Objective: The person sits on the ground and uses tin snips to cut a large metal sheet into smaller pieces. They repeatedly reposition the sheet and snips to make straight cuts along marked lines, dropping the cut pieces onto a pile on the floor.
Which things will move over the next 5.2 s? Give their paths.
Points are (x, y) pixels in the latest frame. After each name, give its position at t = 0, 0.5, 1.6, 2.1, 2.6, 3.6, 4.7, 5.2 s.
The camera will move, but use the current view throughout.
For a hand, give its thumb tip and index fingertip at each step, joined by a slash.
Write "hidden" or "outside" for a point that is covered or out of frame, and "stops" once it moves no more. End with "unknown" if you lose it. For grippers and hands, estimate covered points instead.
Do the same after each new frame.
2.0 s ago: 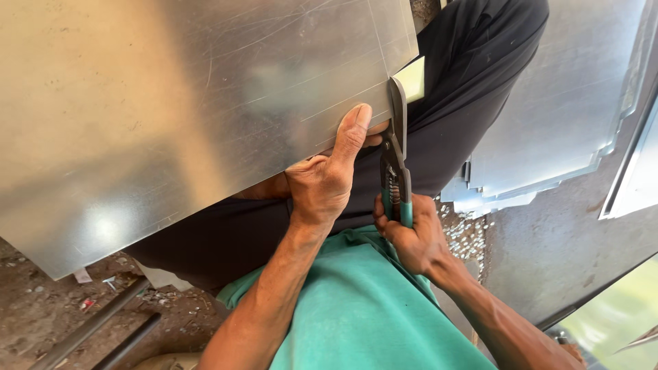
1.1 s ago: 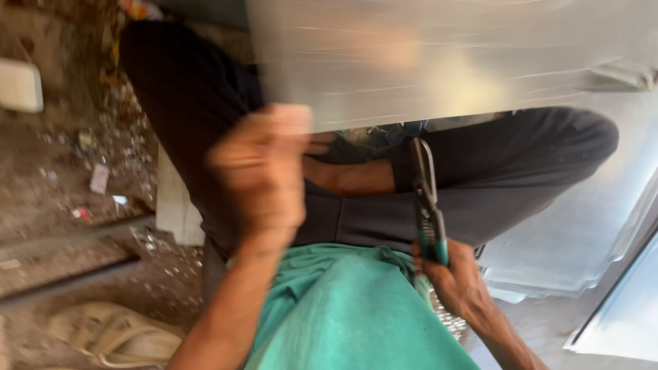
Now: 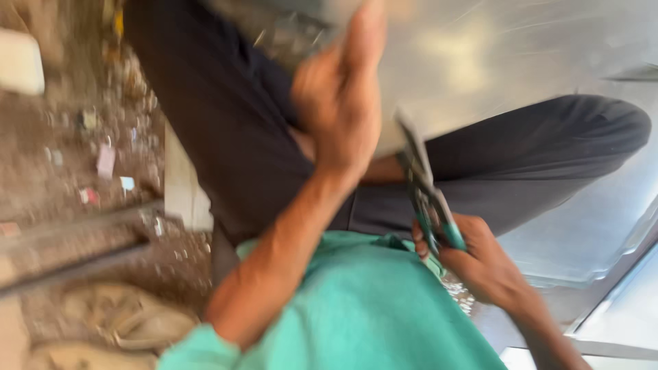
tin snips with teal handles: (425, 187) (460, 183) (455, 190) (408, 184) (388, 160) (466, 199) (485, 207) (427, 195)
scribed metal sheet: (493, 51) (379, 42) (349, 9) (474, 31) (467, 47) (363, 49) (332, 26) (502, 50)
left hand: (362, 2)/(358, 73) (479, 125)/(476, 115) (411, 117)/(411, 117) (379, 81)/(388, 76) (349, 111)/(352, 107) (468, 136)/(467, 131) (473, 139)/(461, 126) (332, 103)/(332, 104)
right hand: (439, 254)/(420, 242) (432, 252)/(414, 206) (447, 243)/(439, 242) (413, 257)/(393, 237) (396, 250)/(364, 205) (438, 272)/(419, 228) (466, 238)/(458, 237) (434, 262)/(413, 241)

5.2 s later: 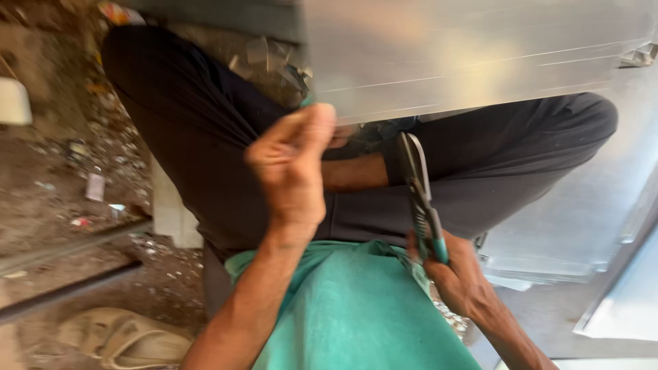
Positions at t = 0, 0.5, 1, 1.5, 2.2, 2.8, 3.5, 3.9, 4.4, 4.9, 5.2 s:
tin snips with teal handles: (423, 200) (408, 184) (403, 174) (436, 206) (452, 193) (473, 218) (418, 186) (425, 183) (424, 176) (396, 186) (388, 202)
scribed metal sheet: (468, 51) (471, 61) (473, 70) (403, 66) (345, 49) outside (587, 127) (573, 176) stops
scribed metal sheet: hidden hidden hidden hidden hidden hidden outside outside outside outside (412, 0)
left hand: (307, 114)/(309, 115) (348, 126)/(353, 122) (356, 133)/(359, 128) (364, 83)/(371, 126) (479, 139)/(477, 132) (486, 137)/(470, 125) (531, 199)/(521, 197) (562, 205)/(553, 197) (351, 44)/outside (256, 84)/(275, 106) (313, 130)/(321, 128)
right hand: (433, 269)/(411, 248) (415, 271)/(381, 225) (414, 246)/(396, 234) (458, 279)/(426, 244) (433, 256)/(420, 231) (461, 249)/(451, 239) (415, 247)/(410, 240) (415, 243)/(408, 243) (429, 239)/(420, 232) (401, 246)/(392, 243) (407, 270)/(376, 236)

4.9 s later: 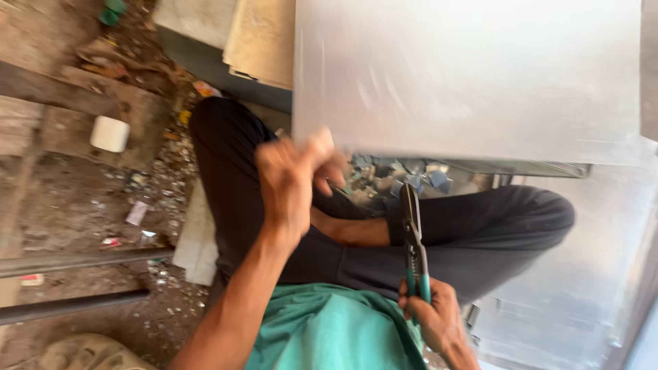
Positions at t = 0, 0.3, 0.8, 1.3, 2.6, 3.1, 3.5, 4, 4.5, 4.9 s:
tin snips with teal handles: (414, 247) (406, 258) (405, 234) (408, 236) (458, 252) (476, 273) (444, 264) (413, 235) (417, 239) (462, 276)
scribed metal sheet: (468, 72) (452, 105) (440, 122) (438, 132) (422, 129) (367, 114) (405, 128) (466, 148) (464, 153) (403, 111)
left hand: (326, 138)/(334, 157) (358, 181)/(363, 180) (372, 185)/(376, 181) (373, 148)/(369, 171) (468, 204)/(469, 199) (467, 203)/(458, 198) (247, 116)/(261, 125) (388, 180)/(390, 177) (406, 120)/(396, 153) (416, 178)/(417, 200)
right hand: (412, 304)/(404, 300) (417, 326)/(391, 288) (414, 309)/(387, 264) (413, 293)/(405, 291) (436, 310)/(425, 290) (461, 310)/(452, 302) (439, 322)/(428, 317) (418, 312)/(391, 265) (420, 299)/(413, 299) (455, 336)/(437, 299)

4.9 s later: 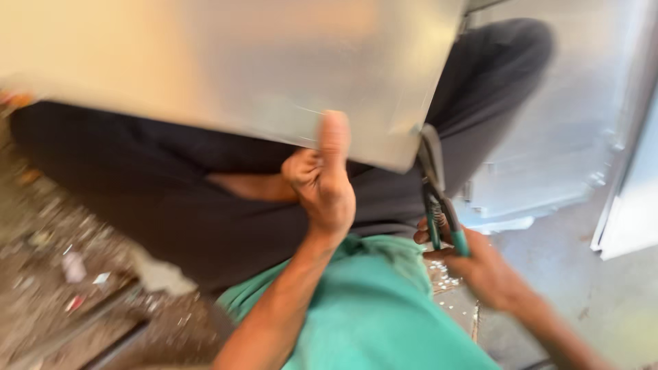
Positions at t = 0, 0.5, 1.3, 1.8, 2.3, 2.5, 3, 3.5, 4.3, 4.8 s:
tin snips with teal handles: (435, 190) (445, 173) (442, 182) (429, 184) (356, 183) (349, 174) (363, 174) (429, 181) (421, 155) (432, 149)
scribed metal sheet: (236, 57) (311, 66) (274, 51) (243, 66) (385, 51) (381, 50) (373, 63) (269, 85) (285, 77) (236, 74)
left hand: (329, 120)/(346, 142) (442, 125)/(441, 113) (453, 110)/(433, 107) outside/(37, 108) (277, 140)/(281, 130) (285, 141)/(285, 133) (232, 14)/(256, 99) (402, 112)/(402, 107) (412, 100)/(404, 92) (337, 109)/(339, 104)
right hand: (444, 257)/(418, 223) (430, 248)/(409, 203) (449, 226)/(443, 219) (427, 241)/(421, 243) (385, 267)/(347, 226) (376, 261)/(341, 222) (375, 242)/(369, 243) (427, 257)/(406, 217) (424, 210)/(415, 206) (443, 216)/(437, 217)

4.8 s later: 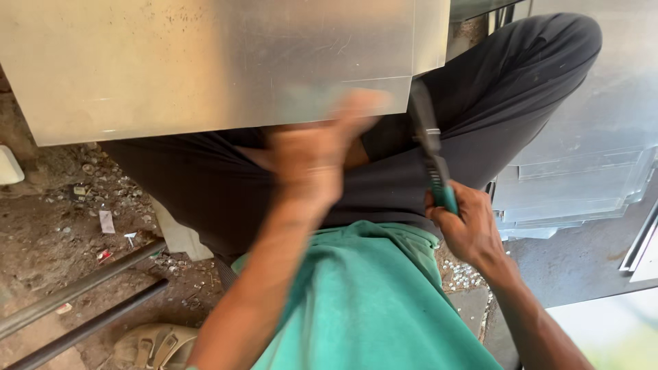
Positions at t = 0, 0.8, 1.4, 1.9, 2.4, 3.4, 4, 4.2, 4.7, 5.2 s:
tin snips with teal handles: (432, 149) (350, 169) (373, 164) (432, 168) (437, 166) hidden (413, 159) (415, 164) (411, 166) (347, 179)
scribed metal sheet: (226, 62) (392, 41) (405, 53) (273, 55) (287, 53) (395, 38) (615, 91) (584, 129) stops
speckled metal sheet: hidden hidden hidden hidden hidden hidden outside outside outside (334, 9)
left hand: (326, 101)/(331, 97) (284, 127)/(288, 127) (237, 16)/(255, 83) (419, 108)/(420, 99) (436, 114)/(434, 106) (468, 202)/(463, 181) (551, 184)/(552, 159) outside (135, 117)/(138, 115) (250, 140)/(258, 136)
right hand: (440, 218)/(434, 219) (374, 255)/(340, 210) (396, 234)/(384, 232) (419, 253)/(398, 213) (421, 231)/(407, 215) (428, 224)/(424, 212) (424, 219)/(425, 213) (417, 225)/(412, 220) (417, 232)/(401, 220) (375, 260)/(337, 221)

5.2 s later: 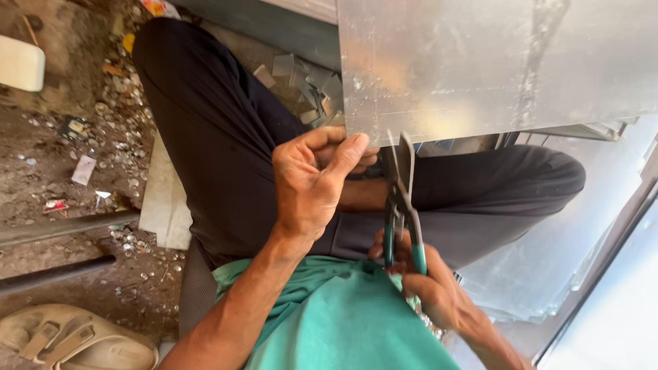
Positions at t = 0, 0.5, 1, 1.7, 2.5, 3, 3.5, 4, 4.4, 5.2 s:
tin snips with teal handles: (401, 203) (403, 191) (417, 208) (461, 209) (457, 209) (420, 208) (417, 196) (446, 225) (455, 209) (467, 214)
speckled metal sheet: (499, 62) (492, 70) (460, 75) (390, 70) (359, 39) (512, 83) (514, 93) (466, 90) (373, 63) (388, 63)
left hand: (358, 138)/(361, 137) (367, 146)/(368, 143) (362, 75)/(357, 134) (474, 162)/(473, 151) (383, 122)/(375, 123) (379, 145)/(382, 141) (390, 152)/(391, 148) (425, 82)/(406, 140) (469, 157)/(465, 147) (485, 135)/(472, 132)
right hand: (411, 286)/(376, 239) (414, 267)/(391, 243) (444, 274)/(423, 252) (446, 278)/(428, 239) (460, 257)/(453, 252) (432, 292)/(401, 245) (427, 275)/(408, 258) (466, 294)/(438, 262) (439, 278)/(423, 236) (476, 263)/(478, 255)

